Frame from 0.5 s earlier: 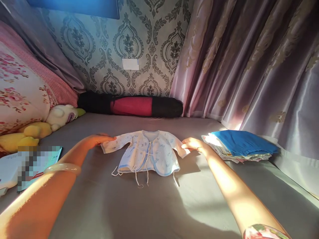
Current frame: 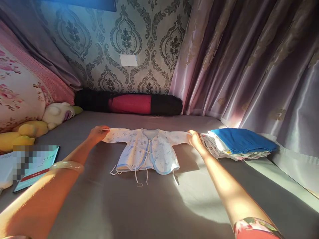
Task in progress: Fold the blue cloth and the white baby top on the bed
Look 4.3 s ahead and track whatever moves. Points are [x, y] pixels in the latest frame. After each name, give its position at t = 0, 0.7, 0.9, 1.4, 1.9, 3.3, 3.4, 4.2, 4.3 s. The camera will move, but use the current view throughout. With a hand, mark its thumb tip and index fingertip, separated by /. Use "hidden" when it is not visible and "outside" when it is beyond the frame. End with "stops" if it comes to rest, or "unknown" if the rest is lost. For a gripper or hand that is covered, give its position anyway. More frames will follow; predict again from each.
left hand: [109, 131]/[109, 130] [121, 169]/[124, 158] [118, 165]/[123, 158] [116, 168]/[123, 161] [112, 169]/[120, 161] [146, 154]/[149, 156] [148, 154]/[151, 157] [132, 154]/[133, 152] [135, 152]/[135, 153]
right hand: [189, 135]/[188, 133] [177, 168]/[175, 165] [177, 165]/[174, 163] [180, 169]/[176, 164] [184, 171]/[181, 166] [154, 146]/[157, 148] unknown

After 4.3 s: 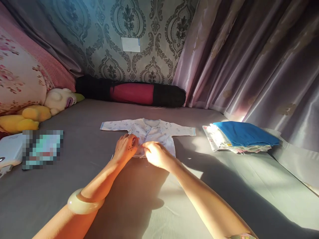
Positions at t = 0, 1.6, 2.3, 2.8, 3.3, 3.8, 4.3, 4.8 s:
left hand: [136, 139]/[136, 141] [152, 144]/[153, 142] [150, 146]/[150, 140] [151, 147]/[151, 141] [151, 144]/[150, 139] [153, 148]/[153, 139] [151, 144]/[151, 138] [151, 143]/[150, 137]
right hand: [148, 148]/[144, 149] [156, 126]/[156, 129] [153, 123]/[151, 124] [154, 127]/[154, 128] [155, 132]/[152, 127] [154, 130]/[156, 125] [162, 119]/[161, 121] [158, 117]/[156, 118]

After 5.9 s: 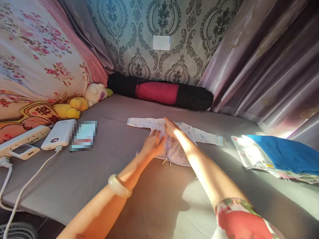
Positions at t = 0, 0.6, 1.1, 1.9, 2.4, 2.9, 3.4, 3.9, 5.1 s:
left hand: [164, 136]/[161, 132] [140, 158]/[137, 155] [124, 129]/[123, 130] [152, 139]/[150, 136] [154, 149]/[150, 142] [156, 142]/[154, 145] [180, 149]/[179, 140] [188, 145]/[189, 147] [191, 135]/[193, 135]
right hand: [165, 125]/[164, 118] [147, 162]/[148, 148] [147, 162]/[147, 149] [189, 149]/[185, 143] [199, 158]/[196, 151] [198, 155]/[197, 155] [184, 148]/[186, 139] [201, 141]/[196, 139] [227, 143]/[223, 140]

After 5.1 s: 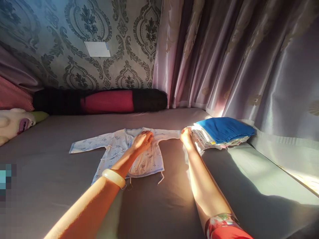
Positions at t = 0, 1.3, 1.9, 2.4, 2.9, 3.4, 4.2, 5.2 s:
left hand: [151, 137]/[154, 137] [157, 139]/[155, 132] [158, 140]/[155, 132] [132, 138]/[133, 133] [124, 148]/[125, 143] [119, 149]/[124, 141] [121, 150]/[125, 140] [131, 150]/[133, 142]

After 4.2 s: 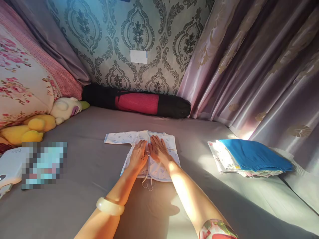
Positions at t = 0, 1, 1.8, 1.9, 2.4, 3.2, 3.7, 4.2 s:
left hand: [143, 151]/[148, 142] [152, 153]/[154, 146] [152, 152]/[153, 144] [150, 150]/[151, 143] [143, 148]/[146, 142] [118, 139]/[119, 134] [112, 141]/[106, 141] [112, 141]/[106, 143]
right hand: [150, 145]/[150, 138] [158, 140]/[161, 134] [161, 138]/[166, 134] [157, 137]/[161, 133] [151, 139]/[154, 134] [137, 139]/[141, 133] stops

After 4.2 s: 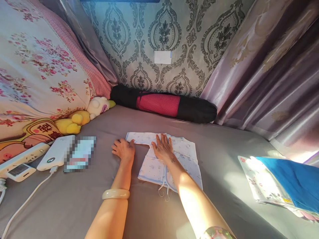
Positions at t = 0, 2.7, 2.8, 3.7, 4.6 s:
left hand: [132, 140]/[127, 141] [166, 150]/[171, 147] [161, 148]/[165, 144] [164, 144]/[166, 136] [170, 145]/[170, 139]
right hand: [153, 142]/[157, 135] [181, 144]/[177, 139] unknown

